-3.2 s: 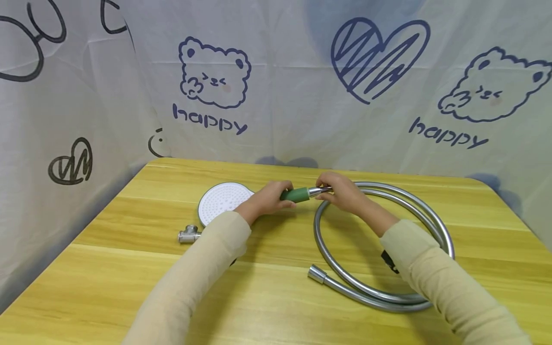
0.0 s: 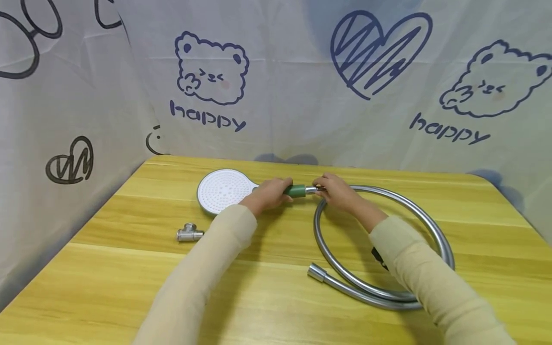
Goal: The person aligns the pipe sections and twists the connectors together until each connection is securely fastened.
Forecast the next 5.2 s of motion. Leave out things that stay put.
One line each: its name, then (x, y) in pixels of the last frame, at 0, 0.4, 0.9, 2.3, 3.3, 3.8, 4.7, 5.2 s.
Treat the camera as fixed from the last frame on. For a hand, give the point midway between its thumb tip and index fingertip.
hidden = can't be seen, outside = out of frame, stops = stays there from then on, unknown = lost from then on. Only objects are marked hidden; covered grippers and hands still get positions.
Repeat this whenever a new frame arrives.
left hand: (290, 194) (289, 195) (287, 194) (276, 211) (246, 231) (227, 227) (201, 230) (193, 231)
right hand: (310, 188) (310, 189) (309, 192) (300, 229) (312, 263) (312, 269) (313, 270) (313, 264)

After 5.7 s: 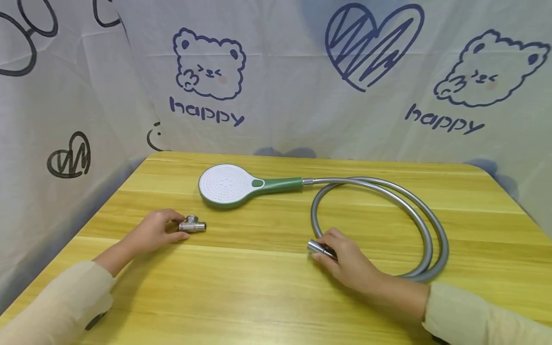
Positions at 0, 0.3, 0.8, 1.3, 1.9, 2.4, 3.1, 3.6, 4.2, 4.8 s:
small metal T-shaped valve: (192, 225) (192, 225) (193, 225) (197, 225) (207, 221) (222, 223) (242, 231) (259, 235) (277, 246) (290, 251)
left hand: (191, 226) (189, 225) (190, 225) (193, 221) (203, 218) (216, 220) (235, 227) (251, 232) (268, 241) (279, 248)
right hand: (309, 248) (309, 249) (310, 248) (310, 249) (309, 251) (309, 251) (310, 250) (310, 255) (308, 258) (307, 261)

